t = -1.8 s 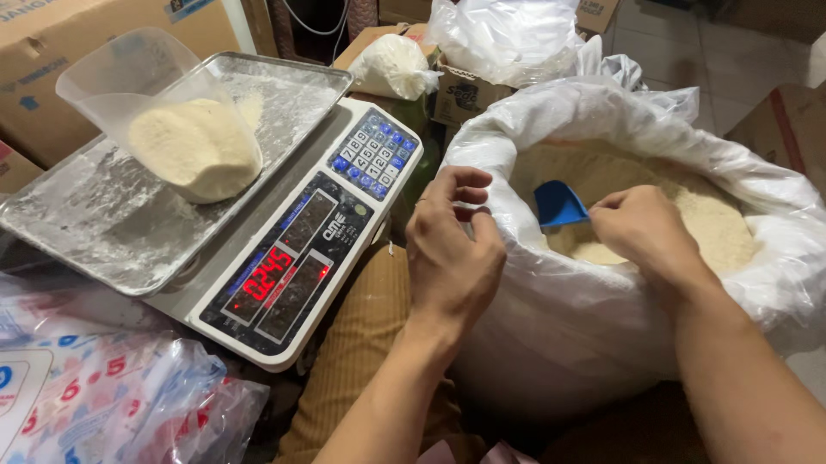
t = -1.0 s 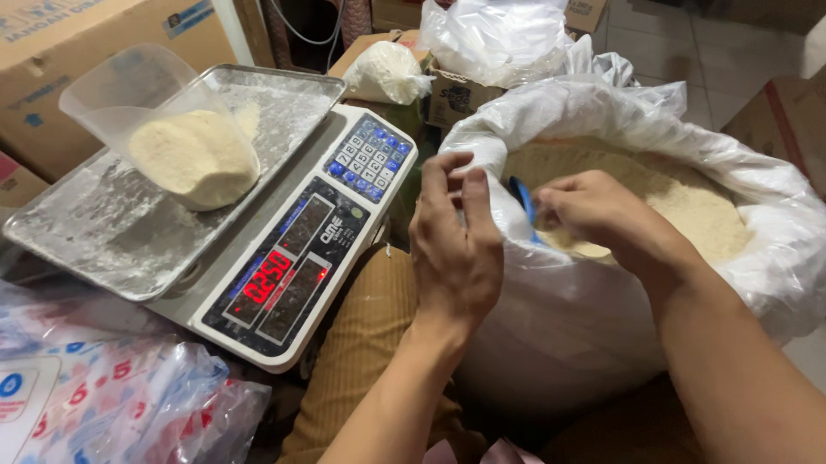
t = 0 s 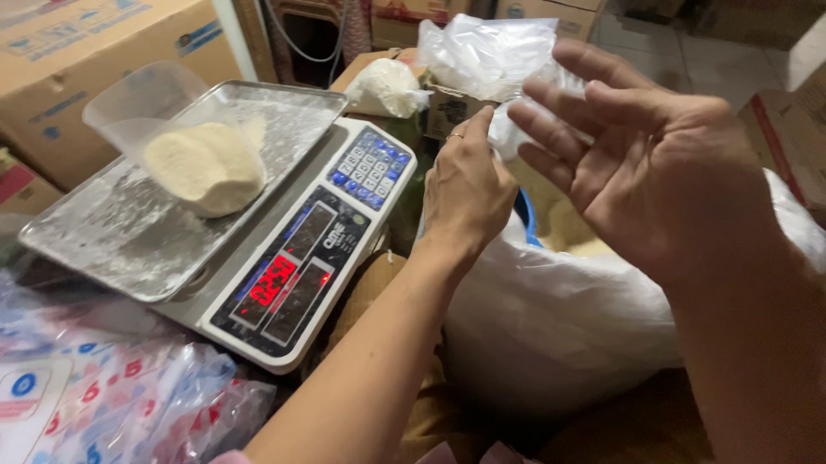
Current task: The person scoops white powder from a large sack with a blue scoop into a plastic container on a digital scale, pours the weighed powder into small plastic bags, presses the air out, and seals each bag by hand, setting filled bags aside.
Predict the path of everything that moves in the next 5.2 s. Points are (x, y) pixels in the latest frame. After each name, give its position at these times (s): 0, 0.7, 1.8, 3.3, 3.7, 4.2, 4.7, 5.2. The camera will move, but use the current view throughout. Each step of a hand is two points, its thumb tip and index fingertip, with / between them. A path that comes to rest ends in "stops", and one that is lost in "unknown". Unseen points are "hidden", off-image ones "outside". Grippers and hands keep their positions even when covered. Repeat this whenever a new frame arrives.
small clear plastic bag: hidden hidden (189, 320) (375, 369) (369, 377) (364, 371) (376, 361) (363, 331)
left hand: (494, 146)/(497, 113) (96, 415)/(62, 409) (165, 365)/(151, 317) (385, 298)/(354, 318) (381, 291)/(394, 299) (380, 296)/(375, 307) (391, 260)/(384, 291) (328, 253)/(335, 272)
right hand: (610, 75)/(555, 51) (157, 387)/(122, 396) (212, 263)/(209, 255) (374, 273)/(397, 273) (378, 315)/(390, 303) (395, 309)/(402, 301) (394, 264)/(406, 245) (435, 274)/(382, 260)

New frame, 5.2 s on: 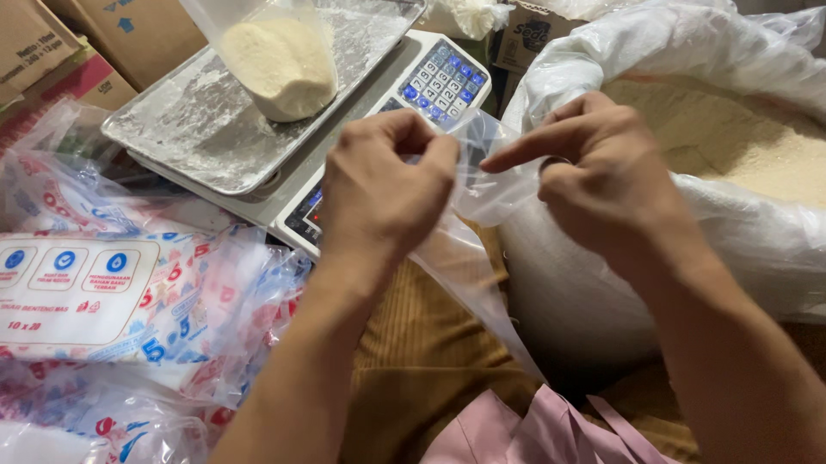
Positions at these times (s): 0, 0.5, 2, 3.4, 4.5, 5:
clear plastic container: (271, 49) (271, 49) (390, 19) (573, 34) outside (774, 88)
small clear plastic bag: (467, 232) (458, 236) (354, 209) (476, 192) (497, 165) (518, 127)
left hand: (440, 143)/(442, 168) (410, 166)/(429, 155) (343, 115)/(329, 95) (489, 122)/(486, 97) (501, 68)/(488, 25) (526, 45)/(516, 11)
right hand: (554, 176)/(495, 158) (506, 168)/(471, 145) (443, 1)/outside outside outside (719, 148)/(713, 153)

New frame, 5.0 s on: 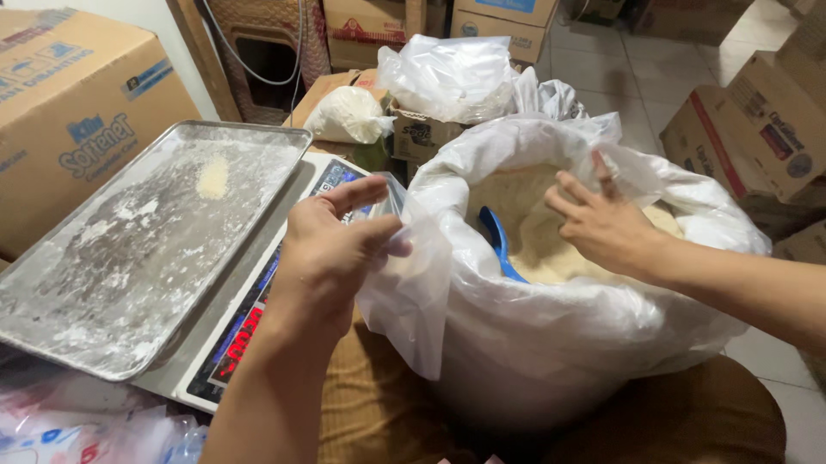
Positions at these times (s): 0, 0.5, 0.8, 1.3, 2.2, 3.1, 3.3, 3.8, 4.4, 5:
clear plastic container: (607, 193) (570, 209) (552, 235) (587, 238) (246, 89) (172, 163) stops
small clear plastic bag: (407, 286) (400, 276) (403, 277) (393, 277) (395, 294) (391, 241) (401, 238) (371, 259) (378, 267) (356, 285)
small clear plastic bag: hidden hidden hidden hidden hidden hidden hidden (340, 299) (312, 299) (47, 449)
left hand: (396, 226)/(387, 184) (385, 227)/(375, 184) (399, 220)/(389, 177) (373, 217)/(369, 176) (365, 247)/(350, 208) (361, 203)/(349, 184) (371, 206)/(355, 184) (331, 259)/(307, 245) (348, 236)/(333, 248) outside
right hand: (584, 237)/(582, 239) (557, 244)/(580, 163) (576, 254)/(555, 184) (595, 193)/(581, 204) (288, 58)/(268, 85) (318, 171)/(311, 173) (381, 222)/(358, 196) (378, 227)/(382, 221) (381, 287)/(348, 231) (344, 257)/(324, 279)

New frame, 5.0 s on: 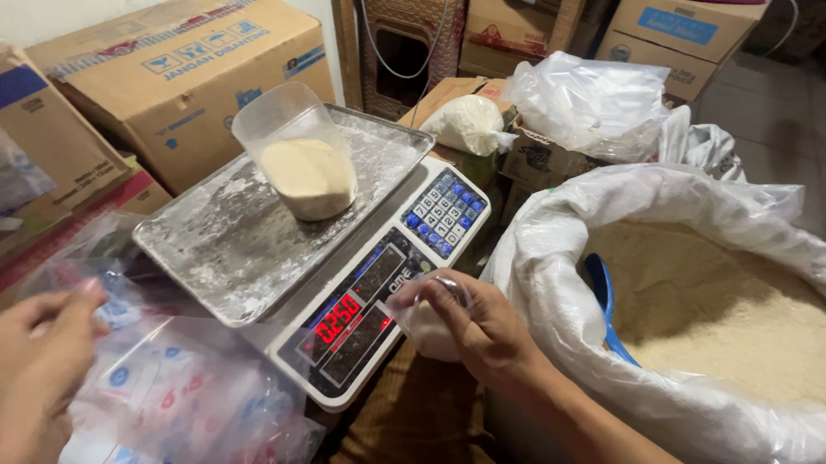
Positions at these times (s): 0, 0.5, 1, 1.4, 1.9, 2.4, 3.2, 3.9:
small clear plastic bag: (432, 320) (438, 315) (436, 292) (425, 316) (446, 342) (469, 371) (443, 317) (489, 241)
small clear plastic bag: (148, 380) (125, 393) (90, 412) stops
left hand: (96, 280)/(99, 296) (124, 304)/(93, 285) (478, 301)/(406, 234) (463, 292)/(458, 285) (473, 315)/(469, 305) (473, 304)/(494, 324) (445, 306)/(442, 295) (426, 214)/(416, 233)
right hand: (428, 289)/(403, 303) (437, 269)/(408, 286) (440, 265)/(418, 267) (426, 282)/(409, 294) (434, 333)/(418, 351) (518, 178)/(493, 199) (500, 268)/(470, 275) (435, 254)/(420, 263)

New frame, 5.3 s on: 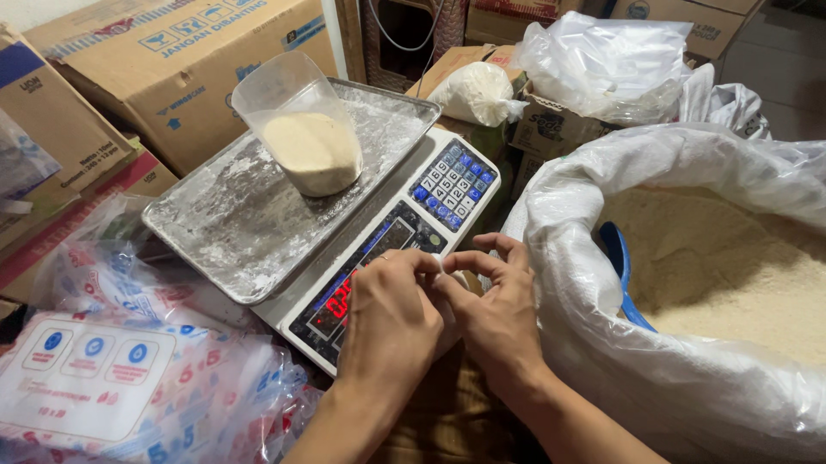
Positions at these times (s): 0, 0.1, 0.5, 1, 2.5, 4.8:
small clear plastic bag: (452, 309) (452, 308) (452, 321) (446, 325) (458, 321) hidden
left hand: (428, 276)/(432, 267) (427, 271)/(418, 259) (440, 268)/(396, 234) (447, 281)/(419, 227) (446, 279)/(460, 267) outside
right hand: (436, 280)/(444, 274) (438, 275)/(446, 271) (456, 271)/(450, 269) (456, 285)/(450, 265) (461, 248)/(466, 268) unknown

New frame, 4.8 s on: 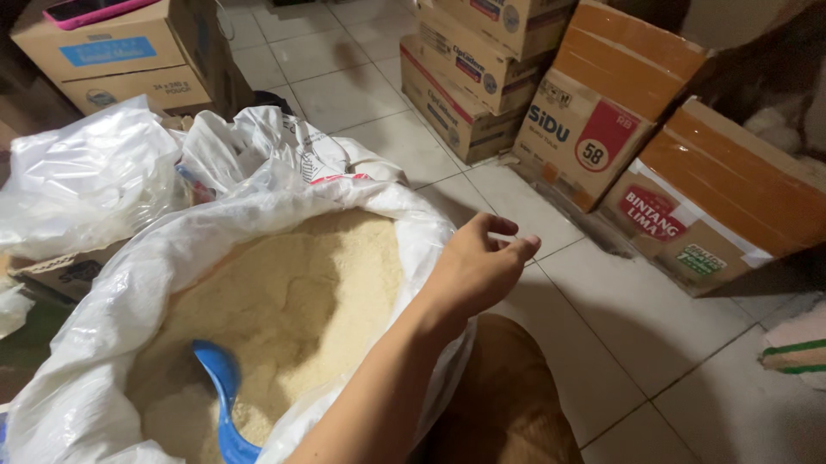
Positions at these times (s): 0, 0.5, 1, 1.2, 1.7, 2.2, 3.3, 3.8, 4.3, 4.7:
left hand: (534, 237)/(511, 229) (486, 234)/(494, 238) (62, 434)/(109, 414) outside outside outside unknown

